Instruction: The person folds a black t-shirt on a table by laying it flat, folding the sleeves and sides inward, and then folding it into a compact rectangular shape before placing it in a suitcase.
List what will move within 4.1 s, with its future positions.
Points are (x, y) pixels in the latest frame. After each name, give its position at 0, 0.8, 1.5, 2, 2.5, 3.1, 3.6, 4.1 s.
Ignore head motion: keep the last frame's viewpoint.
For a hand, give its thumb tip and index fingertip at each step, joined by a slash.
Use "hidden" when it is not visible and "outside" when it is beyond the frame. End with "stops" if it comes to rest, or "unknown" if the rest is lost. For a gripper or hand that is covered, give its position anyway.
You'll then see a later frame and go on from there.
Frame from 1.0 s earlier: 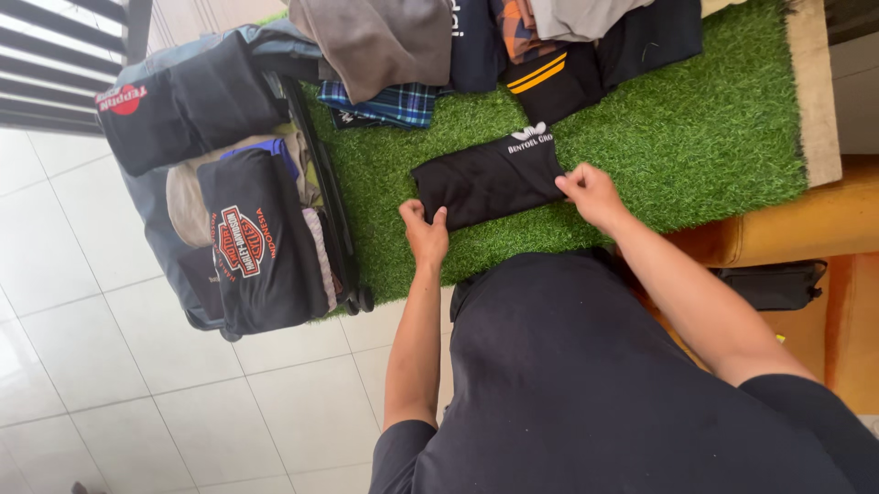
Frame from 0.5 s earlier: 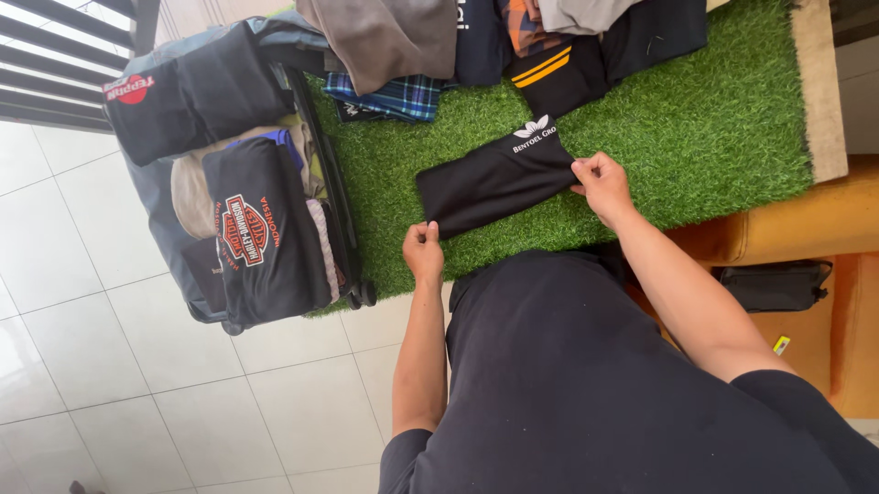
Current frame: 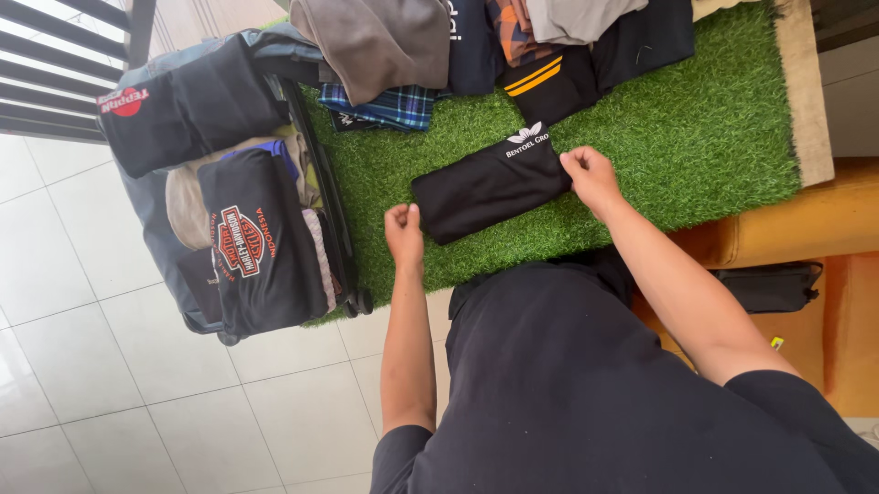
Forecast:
black t-shirt with white Bentoel logo: (490, 185) (488, 180) (490, 184) (492, 184) (488, 173) (487, 175) (486, 166) (491, 163)
left hand: (417, 207)/(414, 209) (406, 182)/(409, 197) (441, 235)/(440, 237) (444, 233)/(436, 235) (480, 196)/(482, 163) (470, 206)/(441, 176) (480, 192)/(453, 164) (481, 185)/(457, 155)
right hand: (562, 158)/(562, 164) (541, 110)/(550, 118) (566, 187)/(571, 187) (571, 166)/(575, 163) (506, 188)/(494, 160) (519, 188)/(513, 138) (514, 181)/(505, 149) (521, 172)/(515, 133)

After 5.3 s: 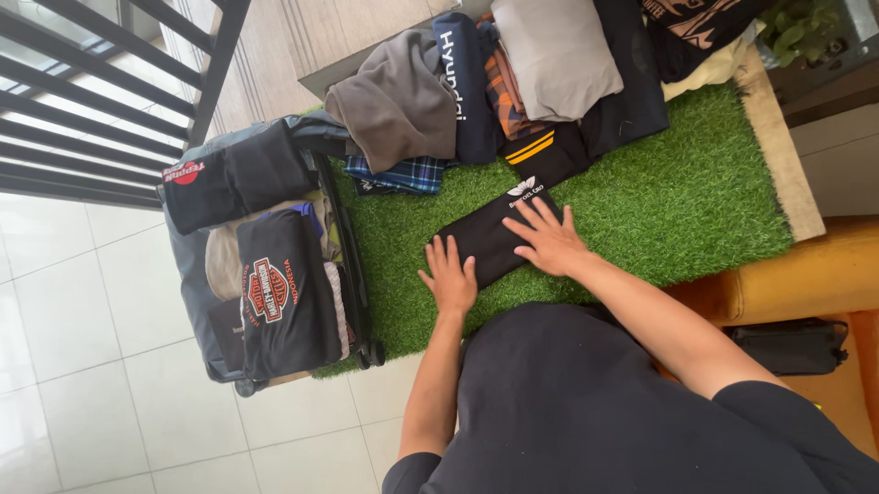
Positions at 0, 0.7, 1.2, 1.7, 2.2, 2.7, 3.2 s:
black t-shirt with white Bentoel logo: (494, 236) (491, 251) (491, 275) (342, 277) (158, 331) (161, 353) (172, 349)
left hand: (473, 259)/(452, 235) (455, 275)/(435, 269) (443, 298)/(431, 283) (281, 333)/(263, 301) (136, 410)/(118, 384) (168, 409)/(154, 408) (193, 382)/(176, 385)
right hand: (517, 252)/(506, 220) (535, 241)/(534, 227) (542, 258)/(528, 248) (415, 251)/(389, 220) (196, 283)/(168, 235) (178, 291)/(156, 296) (191, 292)/(178, 286)

